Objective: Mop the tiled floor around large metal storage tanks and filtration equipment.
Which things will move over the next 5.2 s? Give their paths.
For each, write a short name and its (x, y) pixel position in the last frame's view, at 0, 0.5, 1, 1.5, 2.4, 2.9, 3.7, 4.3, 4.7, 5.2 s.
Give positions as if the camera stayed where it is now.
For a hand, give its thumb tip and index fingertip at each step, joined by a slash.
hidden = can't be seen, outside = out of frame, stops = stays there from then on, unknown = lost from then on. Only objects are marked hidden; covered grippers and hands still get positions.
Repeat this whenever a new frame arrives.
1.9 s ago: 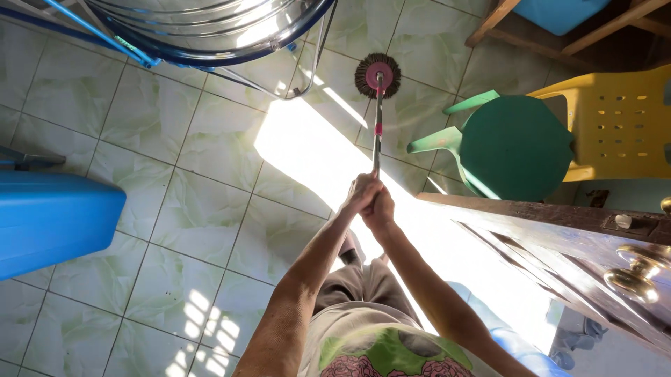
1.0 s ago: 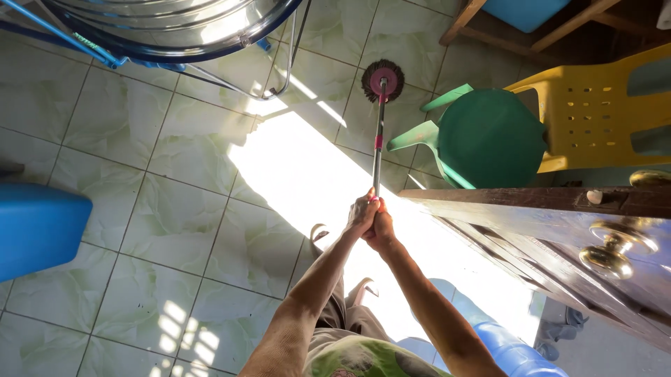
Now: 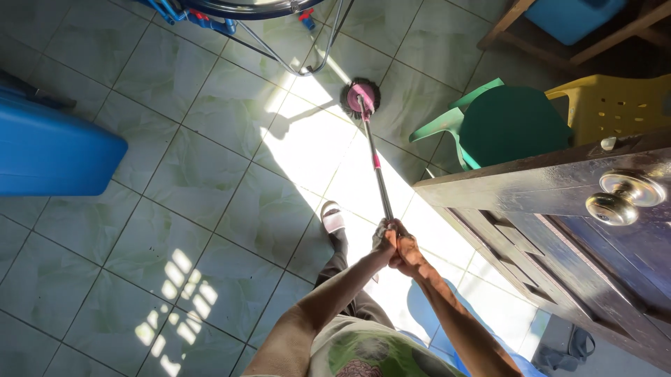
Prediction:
pink spin mop: (375, 159) (355, 154) (334, 183) (281, 128) (199, 45) (141, 24) (99, 19) (36, 2) (37, 23) (18, 19)
left hand: (392, 223)/(396, 227) (381, 203)/(390, 219) (381, 241)/(387, 244) (328, 176)/(336, 178) (250, 80)/(264, 88) (194, 60)/(208, 68) (133, 54)/(145, 64) (57, 52)/(69, 64) (51, 72)/(61, 81) (64, 64)/(79, 71)
right hand: (394, 236)/(390, 222) (377, 223)/(381, 229) (384, 254)/(374, 242) (323, 186)/(312, 177) (246, 82)/(239, 83) (188, 58)/(184, 64) (144, 62)/(136, 68) (63, 66)/(56, 74) (64, 90)/(61, 90) (48, 62)/(42, 60)

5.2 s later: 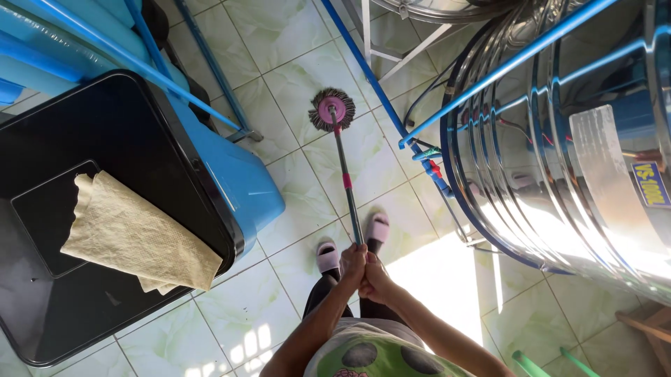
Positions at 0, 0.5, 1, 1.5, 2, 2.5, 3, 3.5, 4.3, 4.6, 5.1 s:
pink spin mop: (347, 180) (356, 145) (340, 84) (307, 38) outside (283, 28) outside outside outside outside outside
left hand: (362, 247)/(365, 253) (382, 203)/(383, 212) (367, 140)/(369, 154) (336, 100)/(342, 112) (307, 50)/(313, 61) (340, 70)/(347, 83) (300, 30)/(306, 40) outside outside outside outside
right hand: (362, 258)/(362, 260) (382, 210)/(381, 221) (367, 152)/(366, 167) (332, 100)/(332, 109) (305, 53)/(303, 46) (339, 62)/(332, 55) (305, 30)/(296, 23) outside outside outside outside

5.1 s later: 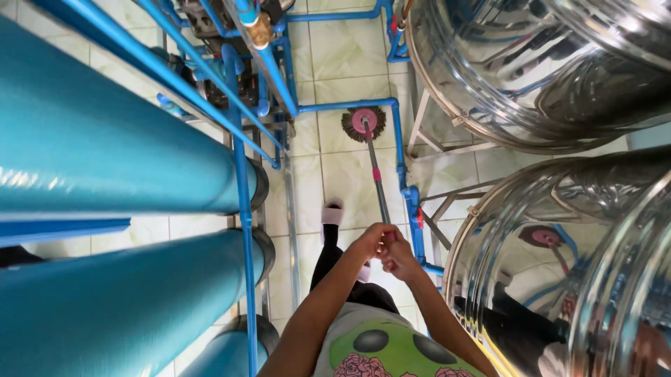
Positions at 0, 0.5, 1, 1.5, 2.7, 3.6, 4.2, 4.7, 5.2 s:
pink spin mop: (376, 174) (382, 150) (384, 89) (361, 103) (363, 72) (372, 127) (371, 136) (384, 97) (379, 127)
left hand: (395, 229)/(395, 237) (413, 187)/(421, 190) (420, 151)/(423, 154) (358, 160)/(365, 169) (333, 128)/(336, 127) (354, 188)/(355, 183) (348, 196)/(350, 191) (363, 152)/(365, 149) (353, 186)/(356, 183)
right hand: (382, 237)/(383, 233) (414, 185)/(409, 170) (423, 157)/(419, 136) (366, 155)/(362, 151) (341, 130)/(339, 126) (360, 193)/(358, 189) (354, 202)/(353, 197) (368, 154)/(368, 149) (359, 191)/(353, 189)

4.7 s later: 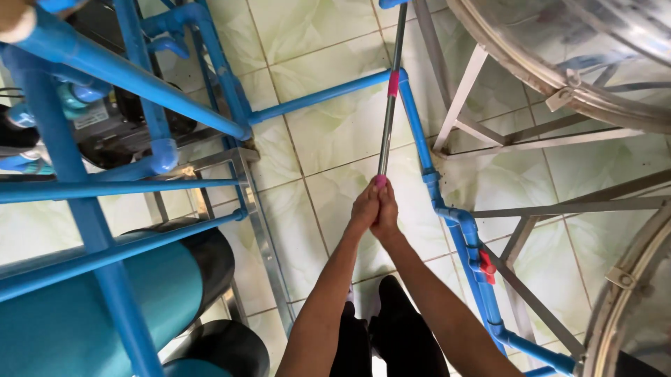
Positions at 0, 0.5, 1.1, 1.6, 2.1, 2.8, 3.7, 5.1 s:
pink spin mop: (393, 84) (396, 141) (404, 112) (385, 193) (319, 207) (259, 20) outside (249, 74)
left hand: (375, 185)/(377, 176) (372, 256)/(375, 243) (373, 218)/(379, 212) (363, 354)/(376, 337) outside/(358, 350) (302, 123)/(301, 127) (387, 81)/(372, 91) (355, 177)/(338, 175)
right hand: (385, 188)/(381, 176) (384, 258)/(373, 255) (383, 219)/(374, 222) (380, 337)/(362, 353) (379, 343)/(365, 372) (323, 124)/(326, 156) (371, 94)/(366, 113) (349, 192)/(329, 187)

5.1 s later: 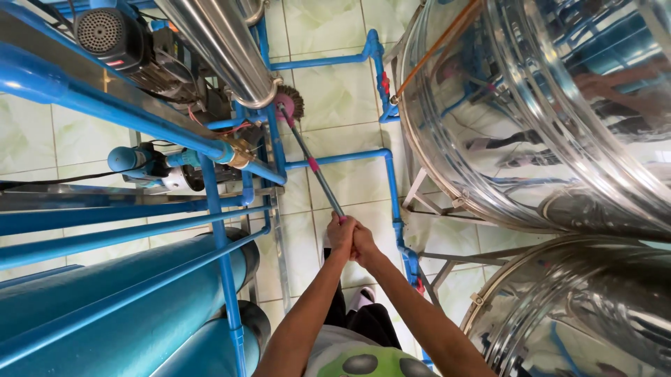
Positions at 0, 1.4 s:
pink spin mop: (313, 164) (364, 195)
left hand: (352, 216)/(344, 213) (394, 265)/(375, 243)
right hand: (349, 223)/(340, 219) (386, 260)/(377, 257)

